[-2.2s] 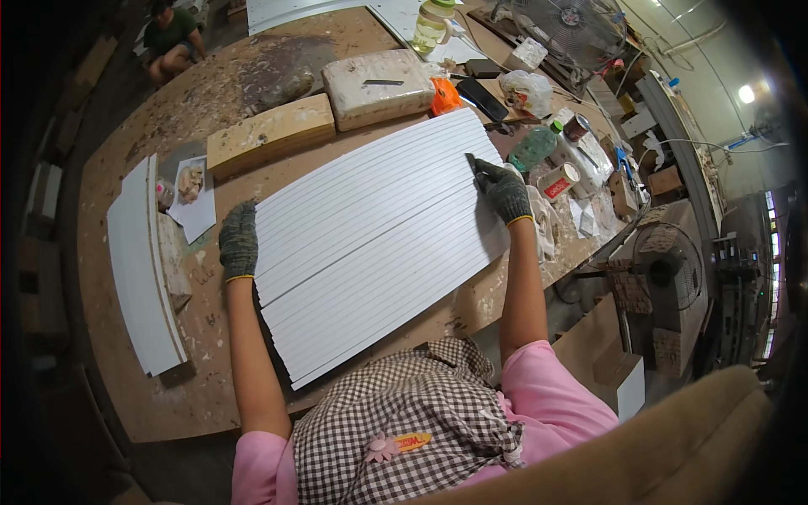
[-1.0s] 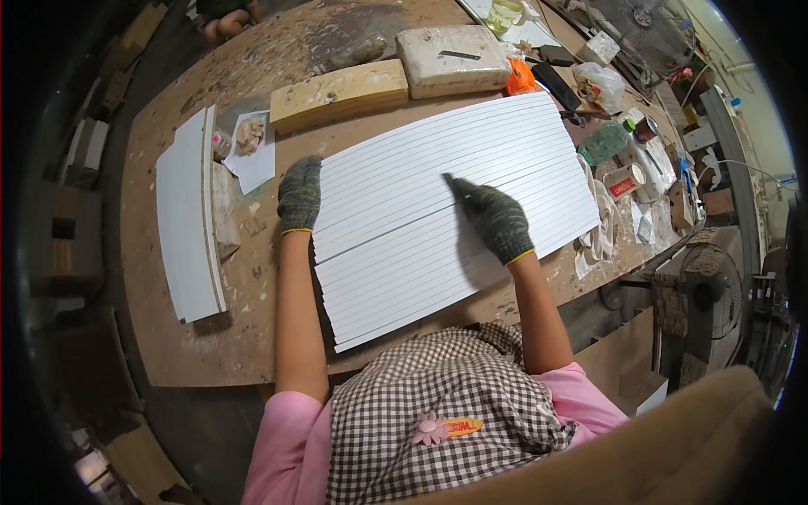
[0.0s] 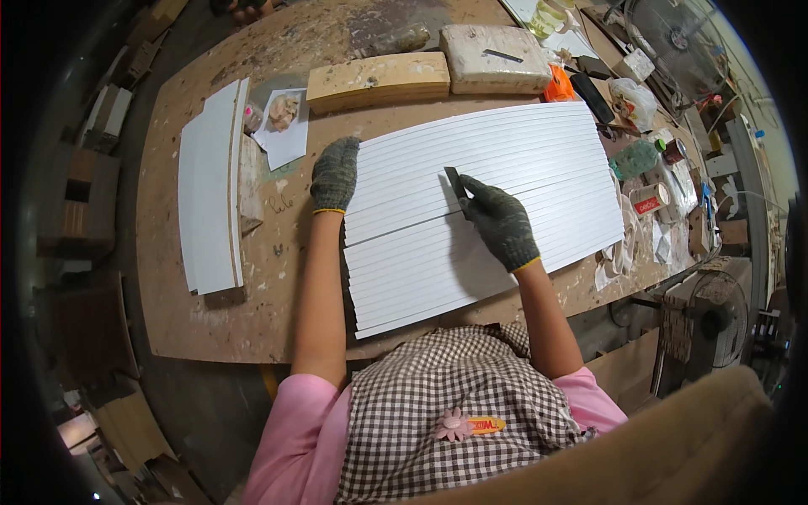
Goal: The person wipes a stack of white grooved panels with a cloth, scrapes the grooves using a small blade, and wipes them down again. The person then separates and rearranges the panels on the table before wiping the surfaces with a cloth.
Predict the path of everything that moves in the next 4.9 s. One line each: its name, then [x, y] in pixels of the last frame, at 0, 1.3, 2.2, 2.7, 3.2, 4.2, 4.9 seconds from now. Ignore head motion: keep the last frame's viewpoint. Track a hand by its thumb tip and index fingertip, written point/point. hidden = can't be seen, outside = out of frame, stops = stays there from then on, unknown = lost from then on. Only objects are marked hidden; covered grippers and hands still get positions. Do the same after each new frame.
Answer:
small dark scraper blade: [454, 182] [438, 184] [604, 160] [596, 156] [585, 159] [684, 198] [681, 186]
white wiping cloth: [621, 246] [621, 246] [621, 246] [621, 246] [621, 246] [621, 246] [617, 209]
right hand: [465, 203]/[461, 182] [449, 206]/[434, 180] [603, 174]/[603, 163] [596, 171]/[594, 158] [589, 174]/[587, 162] [677, 203]/[678, 201] [628, 232]/[636, 209]

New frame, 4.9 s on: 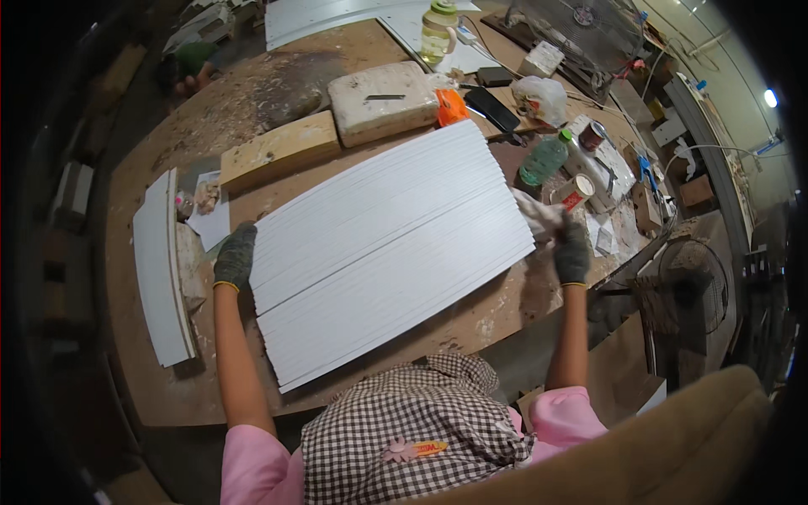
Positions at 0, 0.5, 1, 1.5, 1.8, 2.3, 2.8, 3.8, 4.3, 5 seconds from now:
white wiping cloth: [540, 217] [269, 301] [386, 170] [279, 253] [413, 250] [318, 194] [230, 374] [326, 304] [506, 190] [545, 171]
left hand: [247, 239]/[249, 226] [258, 227]/[262, 222] [262, 225]/[266, 220] [257, 232]/[261, 227] [268, 220]/[264, 229] [264, 212]/[269, 219] [269, 232]/[271, 222] [257, 227]/[257, 219] stops
right hand: [558, 237]/[562, 212] [296, 266]/[294, 244] [394, 190]/[411, 161] [351, 297]/[343, 251] [417, 281]/[417, 257] [356, 216]/[351, 202] [269, 321]/[270, 312] [367, 300]/[357, 279] [513, 208]/[513, 205] [564, 176]/[565, 177]

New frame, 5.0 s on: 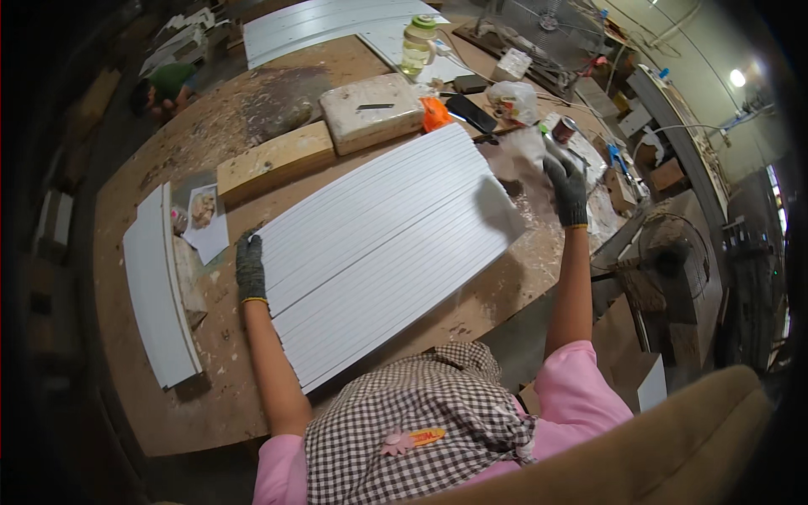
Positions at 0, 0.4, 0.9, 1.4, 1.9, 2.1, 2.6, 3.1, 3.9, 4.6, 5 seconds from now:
white wiping cloth: [525, 162] [286, 218] [501, 169] hidden hidden hidden [540, 226] stops
large stack of white panels: [401, 274] [401, 274] [401, 274] [410, 284] [407, 308] [423, 303] [411, 292] [407, 284] [394, 280] [463, 287] [511, 262]
medium stack of white panels: [372, 223] [372, 223] [372, 223] [388, 226] [379, 256] [391, 248] [367, 239] [362, 246] [341, 245] [399, 276] [456, 277]
thin stack of white panels: [351, 182] [351, 182] [351, 182] [370, 190] [350, 214] [365, 205] [340, 200] [332, 213] [304, 218] [359, 272] [422, 292]
left hand: [255, 238]/[254, 232] [259, 240]/[254, 229] [251, 243]/[252, 236] [266, 248]/[263, 237] [249, 265]/[245, 254] [249, 251]/[251, 242] [255, 220]/[266, 238] [261, 253]/[275, 251] [226, 284]/[244, 275] [312, 380]/[325, 368] [447, 420]/[436, 404]
right hand: [542, 163]/[543, 166] [305, 224]/[300, 209] [517, 176]/[519, 177] [479, 136]/[483, 127] [473, 153]/[476, 142] [484, 161]/[477, 155] [523, 261]/[530, 254] [477, 281]/[477, 252] [467, 265]/[460, 222] [492, 231]/[487, 206] [492, 196]/[489, 179]

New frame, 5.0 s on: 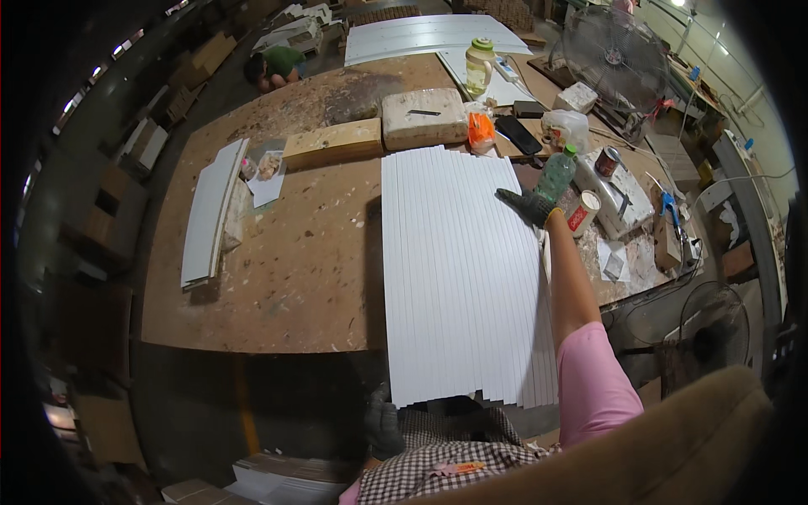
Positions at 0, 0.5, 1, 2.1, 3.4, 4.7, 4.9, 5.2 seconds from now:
large stack of white panels: [505, 278] [499, 277] [496, 275] [503, 260] [464, 247] [376, 233] [367, 231] [360, 233]
medium stack of white panels: [442, 275] [442, 280] [447, 283] [428, 291] [406, 268] [359, 291] [353, 288] [351, 292]
thin stack of white panels: [400, 275] [400, 278] [410, 282] [388, 296] [360, 270] [339, 319] stops
left hand: [379, 404]/[379, 387] [391, 396]/[387, 382] [387, 389]/[388, 380] [405, 184]/[417, 190] [434, 181]/[447, 182] [272, 204]/[287, 200] [266, 211]/[278, 204] [264, 223]/[276, 217]
right hand: [499, 208]/[506, 195] [536, 261]/[549, 262] [565, 394]/[567, 383] [572, 423]/[572, 406] unknown

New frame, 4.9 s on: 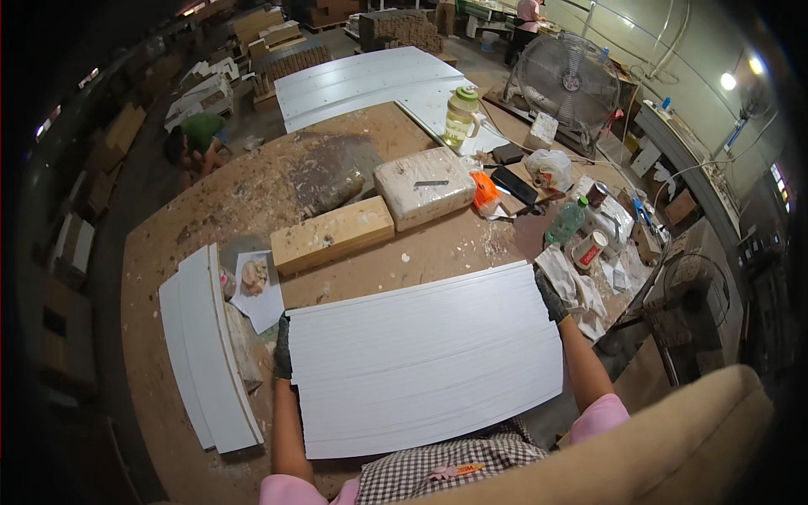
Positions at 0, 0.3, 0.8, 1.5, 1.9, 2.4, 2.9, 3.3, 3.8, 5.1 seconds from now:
large stack of white panels: [423, 323] [420, 333] [406, 300] [398, 281] [398, 276] [401, 265] [394, 258] stops
medium stack of white panels: [429, 385] [433, 390] [435, 382] [435, 382] [435, 382] [435, 382] [435, 382] [436, 374] [435, 366] [443, 378]
thin stack of white panels: [436, 425] [440, 427] [440, 414] [440, 414] [440, 414] [440, 414] [440, 414] [442, 414] [442, 410] [449, 417]
left hand: [287, 324]/[298, 312] [289, 338]/[300, 327] [283, 350]/[289, 337] [271, 285]/[285, 276] [270, 278]/[284, 271] [272, 278]/[284, 272] [260, 302]/[269, 296] [302, 342]/[313, 334] [295, 341]/[304, 332] [303, 390]/[314, 380]
right hand: [550, 290]/[536, 276] [548, 290]/[534, 280] [508, 228]/[501, 227] [513, 229]/[499, 227] [513, 225]/[499, 225] [497, 212]/[486, 211] [522, 218]/[513, 217] [515, 286]/[511, 285] [528, 276]/[522, 277] [552, 324]/[540, 314]

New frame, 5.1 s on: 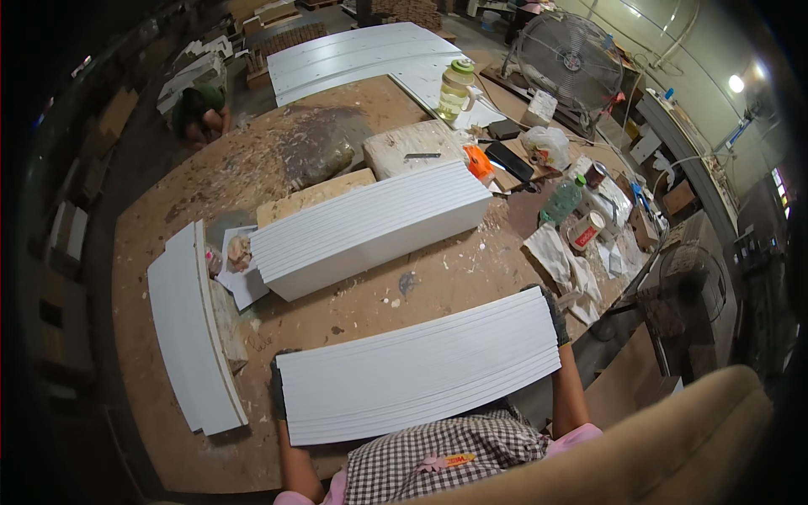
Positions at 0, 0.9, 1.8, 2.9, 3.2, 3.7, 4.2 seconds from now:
medium stack of white panels: [423, 356] [400, 324] [383, 288] [389, 271] stops
thin stack of white panels: [429, 398] [410, 389] [410, 389] [413, 387] [425, 397] [424, 380] [406, 322]
left hand: [278, 371]/[289, 359] [260, 349]/[273, 339] [260, 310]/[267, 303] [304, 395]/[295, 386] [292, 428]/[292, 417] [292, 423]/[287, 420] [283, 375]/[268, 370]
right hand: [538, 300]/[525, 290] [516, 252]/[503, 243] [518, 201]/[510, 194] [518, 294]/[517, 279] [541, 299]/[528, 295] [548, 297]/[531, 295] [533, 243]/[523, 242]

